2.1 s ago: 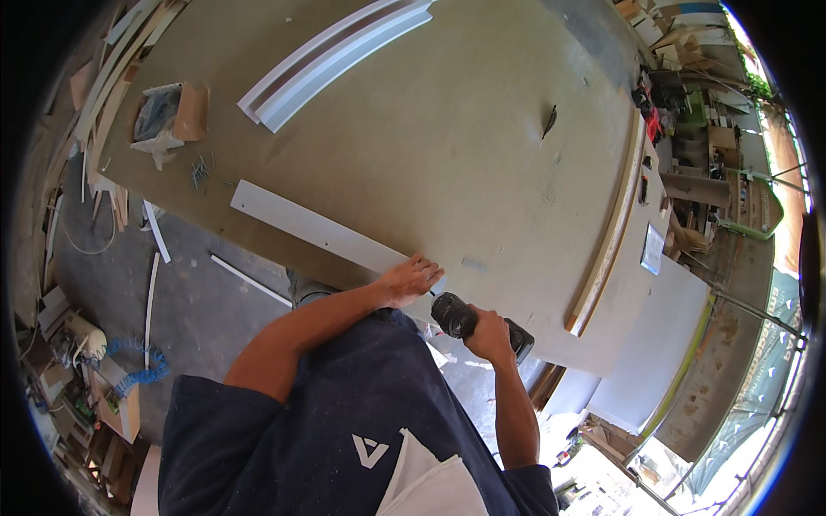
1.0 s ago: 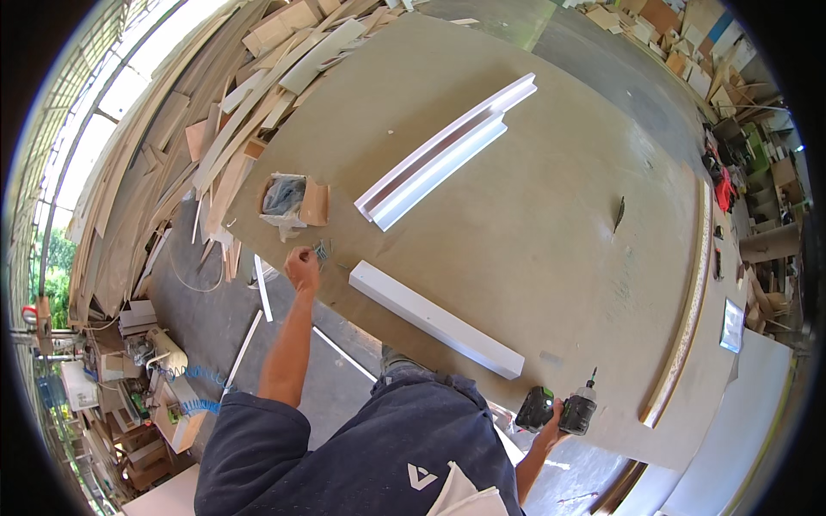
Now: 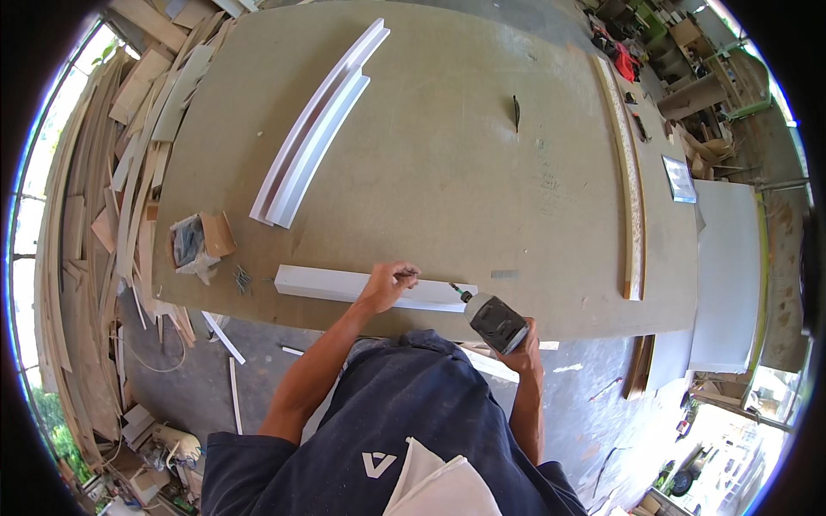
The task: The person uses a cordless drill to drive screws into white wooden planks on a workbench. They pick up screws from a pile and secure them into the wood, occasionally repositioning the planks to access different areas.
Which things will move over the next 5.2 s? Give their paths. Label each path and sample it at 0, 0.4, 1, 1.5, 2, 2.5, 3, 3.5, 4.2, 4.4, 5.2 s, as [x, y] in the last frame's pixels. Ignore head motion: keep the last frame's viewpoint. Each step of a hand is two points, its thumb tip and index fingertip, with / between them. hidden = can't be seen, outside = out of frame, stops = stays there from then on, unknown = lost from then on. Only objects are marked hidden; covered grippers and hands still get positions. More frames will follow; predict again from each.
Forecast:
black cordless drill: [497, 324] [476, 306] [469, 304] [465, 295] [470, 289] [472, 279] [458, 272] [458, 271] [454, 275] stops
short white wooden plank: [372, 288] [372, 288] [372, 288] [372, 288] [375, 288] [381, 268] stops
single dark screw: [410, 272] [426, 288] [419, 292] [417, 288] hidden hidden hidden hidden hidden hidden hidden
left hand: [412, 277]/[413, 272] [420, 291]/[426, 288] [416, 296]/[425, 293] [416, 295]/[425, 288] [395, 303]/[412, 274] [407, 277]/[418, 252] [420, 282]/[426, 264] [421, 283]/[427, 264] [426, 277]/[428, 271] stops
right hand: [482, 339]/[499, 321] [468, 327]/[476, 310] [462, 326]/[472, 307] [460, 318]/[467, 307] [469, 315]/[474, 299] [474, 303]/[481, 289] [465, 294]/[472, 282] stops

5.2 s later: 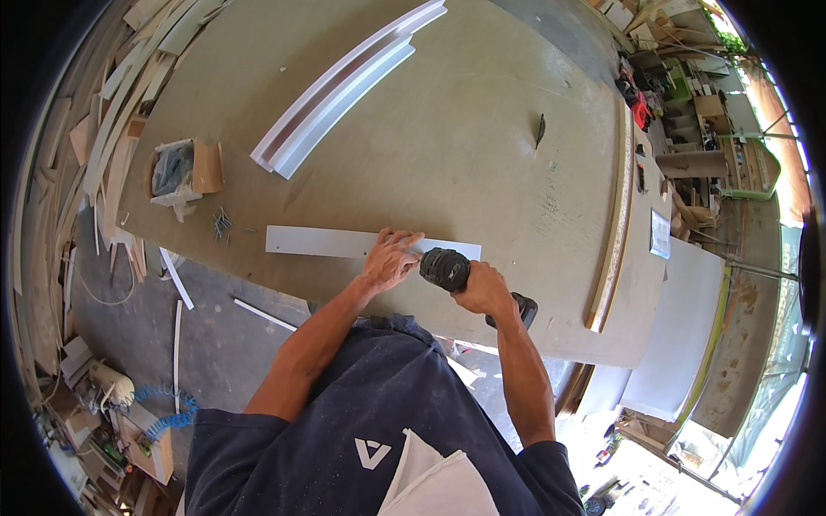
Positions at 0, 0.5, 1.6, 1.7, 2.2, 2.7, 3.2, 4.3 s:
black cordless drill: [447, 271] [448, 271] [453, 276] [453, 276] [459, 274] [485, 312] [438, 314] [291, 212]
left hand: [411, 264]/[416, 262] [402, 259]/[418, 233] [408, 260]/[424, 238] [408, 260]/[424, 238] [408, 260]/[423, 238] [407, 243]/[412, 229] [301, 250]/[302, 257] [221, 241]/[220, 215]
right hand: [458, 291]/[464, 282] [456, 291]/[465, 280] [459, 293]/[461, 281] [457, 292]/[459, 280] [468, 291]/[469, 281] [467, 326]/[476, 313] [437, 335]/[434, 321] [257, 220]/[273, 192]

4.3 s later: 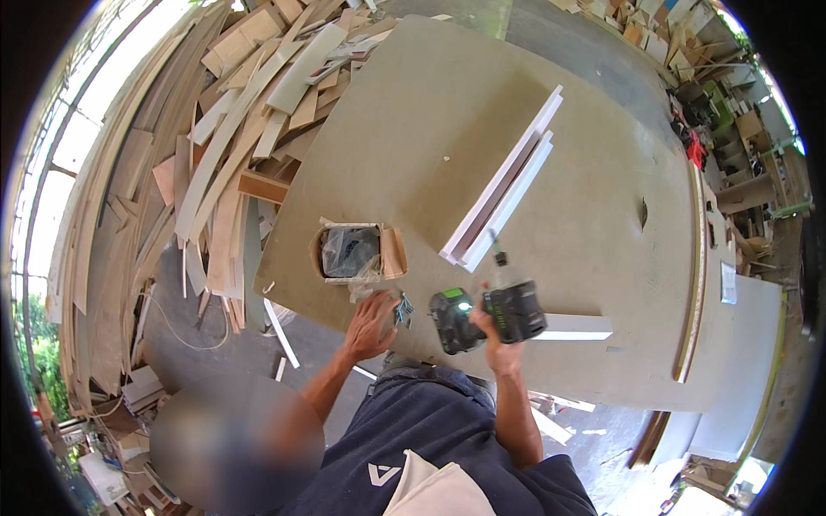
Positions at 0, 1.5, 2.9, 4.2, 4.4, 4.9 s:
black cordless drill: [506, 312] [552, 378] stops
bunch of dark screws: [403, 310] [404, 314] [399, 302] [376, 315] [376, 312] [415, 307]
left hand: [390, 323]/[392, 299] [405, 310]/[406, 299] [397, 302]/[399, 295] [372, 293]/[380, 300] [370, 292]/[378, 302] [412, 285]/[415, 298]
right hand: [475, 318]/[486, 292] [531, 365]/[545, 361] [416, 331]/[416, 324] [424, 273]/[427, 264] [424, 271]/[428, 263] [427, 338]/[430, 333]

